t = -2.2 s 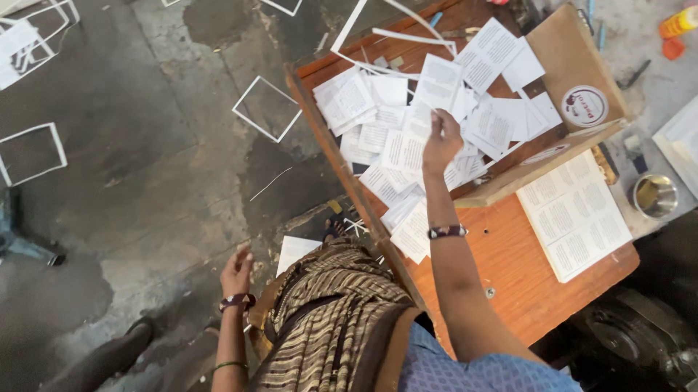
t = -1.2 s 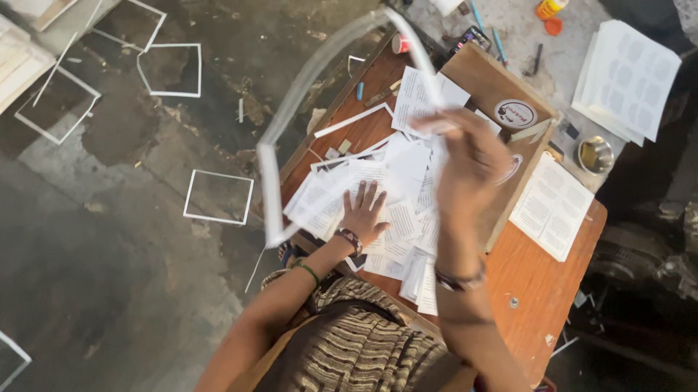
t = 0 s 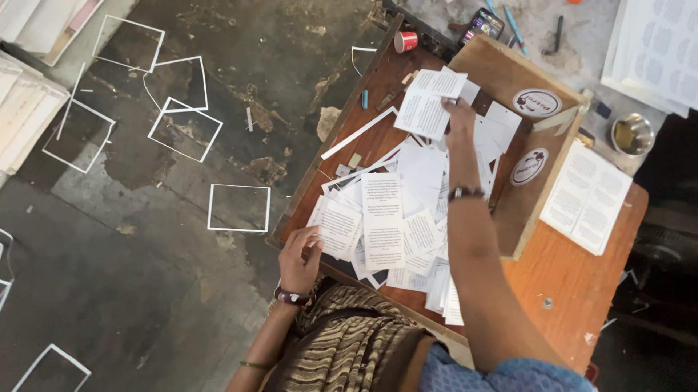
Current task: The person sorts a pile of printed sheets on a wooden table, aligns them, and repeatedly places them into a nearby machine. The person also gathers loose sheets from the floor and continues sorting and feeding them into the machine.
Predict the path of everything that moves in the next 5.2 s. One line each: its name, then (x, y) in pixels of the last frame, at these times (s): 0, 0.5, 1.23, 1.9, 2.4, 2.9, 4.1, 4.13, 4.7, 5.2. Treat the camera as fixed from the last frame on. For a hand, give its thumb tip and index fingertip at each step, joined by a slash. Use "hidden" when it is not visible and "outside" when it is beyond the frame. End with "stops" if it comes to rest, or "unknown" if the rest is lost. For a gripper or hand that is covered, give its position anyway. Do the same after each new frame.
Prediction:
bunch of small printed cards: (429, 103) (369, 230) (360, 248) (347, 242) (335, 225) (332, 221) (370, 229) (369, 229) (387, 236) (384, 224)
left hand: (321, 241)/(317, 228) (358, 223)/(355, 209) (347, 235)/(349, 227) (309, 243)/(339, 223) (325, 219)/(326, 210) (318, 213)/(327, 204) (359, 209)/(366, 207) (360, 210)/(366, 208) (382, 210)/(388, 217) (367, 211)/(375, 207)
right hand: (440, 100)/(440, 92) (404, 222)/(394, 204) (428, 221)/(427, 209) (360, 246)/(358, 246) (385, 200)/(386, 155) (398, 231)/(397, 224) (449, 215)/(449, 218) (452, 215)/(452, 222) (459, 213)/(460, 205) (396, 240)/(394, 249)

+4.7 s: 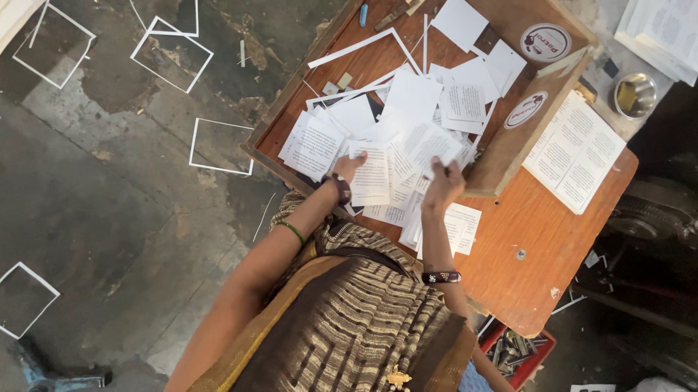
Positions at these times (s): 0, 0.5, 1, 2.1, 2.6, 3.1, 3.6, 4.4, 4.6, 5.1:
bunch of small printed cards: (369, 173) (365, 156) (311, 152) (334, 143) (367, 123) (423, 114) (419, 120) (451, 141) (479, 184) (470, 237)
left hand: (368, 149)/(373, 159) (351, 144)/(361, 143) (303, 145)/(305, 137) (337, 149)/(333, 139) (364, 120)/(366, 123) (415, 133)/(408, 108) (404, 127)/(403, 95) (427, 159)/(429, 131) (409, 170)/(408, 157) (377, 188)/(380, 169)
right hand: (446, 157)/(448, 150) (378, 178)/(375, 189) (376, 182)/(389, 152) (390, 168)/(417, 134) (426, 134)/(444, 101) (423, 124)/(426, 101) (419, 130)/(432, 111) (452, 157)/(464, 137) (481, 197)/(494, 178) (474, 244)/(481, 235)

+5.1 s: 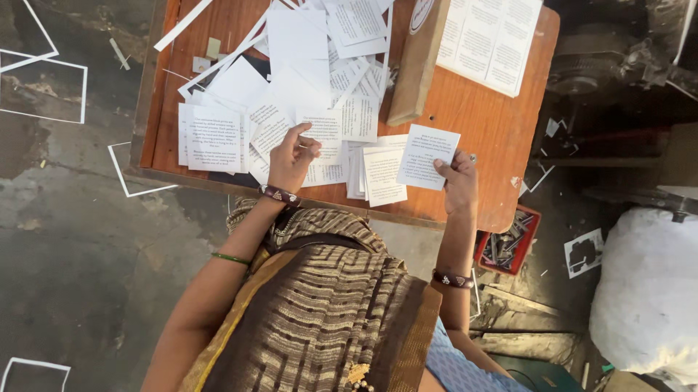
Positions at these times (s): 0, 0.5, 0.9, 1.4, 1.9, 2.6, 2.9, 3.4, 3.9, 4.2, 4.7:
bunch of small printed cards: (428, 157) (401, 180) (387, 172) (360, 172) (362, 171) (363, 168) (346, 164) (327, 139) (334, 136) (328, 143) (317, 135)
left hand: (315, 147)/(310, 125) (328, 153)/(328, 141) (320, 163)/(321, 153) (352, 175)/(336, 167) (348, 173)/(342, 165) (351, 179)/(352, 148) (339, 169)/(338, 144) (294, 123)/(315, 120) (325, 153)/(315, 127) (316, 157)/(297, 113) (306, 148)/(300, 129)
right hand: (433, 162)/(436, 151) (398, 185)/(392, 185) (383, 175)/(371, 151) (362, 172)/(384, 165) (367, 169)/(375, 156) (388, 139)/(382, 140) (419, 101)/(410, 103) (351, 173)/(340, 173) (347, 151)/(354, 122) (335, 159)/(357, 119) (373, 167)/(386, 126)

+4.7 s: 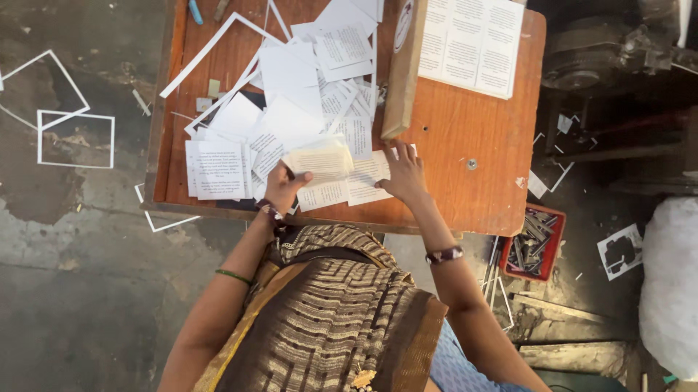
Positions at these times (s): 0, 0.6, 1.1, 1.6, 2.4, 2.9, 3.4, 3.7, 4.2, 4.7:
bunch of small printed cards: (318, 161) (324, 165) (377, 191) (363, 203) (367, 203) (401, 195) (409, 188) (419, 189) (400, 183) (369, 188)
left hand: (310, 174)/(303, 157) (314, 173)/(312, 158) (358, 188)/(364, 167) (349, 197)/(355, 183) (352, 190)/(349, 161) (374, 196)/(382, 168) (374, 182)/(374, 160) (382, 182)/(377, 162) (368, 190)/(352, 175) (336, 206)/(310, 194)
right hand: (377, 186)/(387, 145) (373, 187)/(385, 168) (415, 183)/(421, 170) (414, 211)/(418, 197) (385, 209)/(409, 197) (399, 204)/(415, 175) (399, 193)/(413, 152) (407, 186)/(410, 161) (443, 186)/(439, 178) (458, 191)/(451, 193)

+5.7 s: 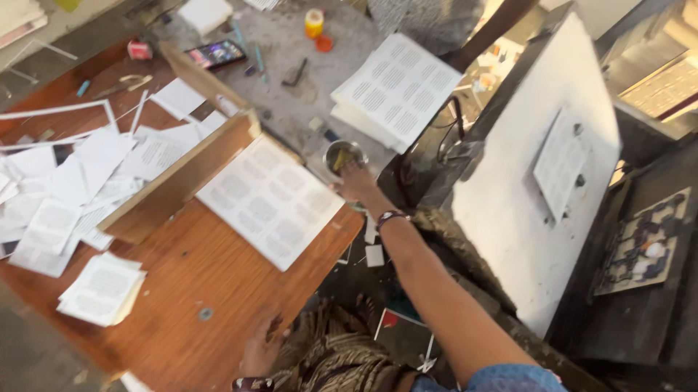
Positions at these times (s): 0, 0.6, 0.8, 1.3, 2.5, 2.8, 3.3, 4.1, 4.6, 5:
large printed sheet: (560, 163) (560, 163) (560, 163) (560, 163) (560, 163) (560, 163) (560, 163) (275, 194) (266, 198) (263, 198)
left hand: (286, 330)/(277, 312) (245, 245)/(265, 226) (253, 237)/(274, 214) (309, 289)/(318, 232) (332, 249)/(333, 235) (383, 240)/(384, 229) (407, 234)/(406, 228) (240, 217)/(232, 207) (232, 212)/(217, 205) (270, 199)/(260, 190)
right hand: (325, 182)/(338, 160) (268, 323)/(266, 294) (265, 306)/(273, 259) (330, 242)/(318, 240) (412, 250)/(412, 250) (603, 235)/(570, 230) (622, 193)/(608, 201) (327, 248)/(323, 226) (371, 253)/(368, 238) (574, 192)/(568, 193)

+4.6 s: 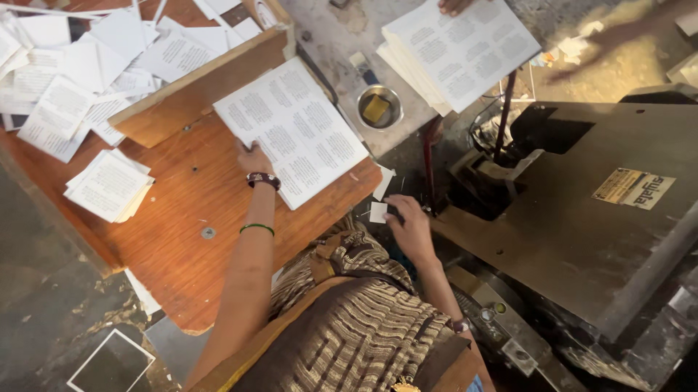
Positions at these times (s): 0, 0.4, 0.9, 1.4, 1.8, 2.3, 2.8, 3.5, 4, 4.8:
large printed sheet: hidden hidden hidden (410, 135) (292, 131) (289, 132) (287, 134) (287, 134) hidden hidden
large printed sheet: (464, 47) (464, 47) (464, 47) (464, 47) hidden hidden hidden (481, 138) (289, 132) (283, 129)
left hand: (252, 138)/(238, 127) (294, 134)/(286, 122) (383, 184)/(382, 178) (375, 149)/(369, 130) (265, 144)/(256, 131) (253, 149)/(233, 137) (411, 195)/(412, 190) (417, 161)/(406, 141) (266, 148)/(261, 137) (289, 151)/(278, 136)
right hand: (388, 215)/(389, 200) (624, 206)/(618, 206) (651, 223)/(651, 226) (385, 200)/(398, 176) (335, 205)/(337, 183) (417, 206)/(418, 199) outside (436, 194)/(464, 178) (351, 200)/(353, 181) (556, 167)/(547, 171)

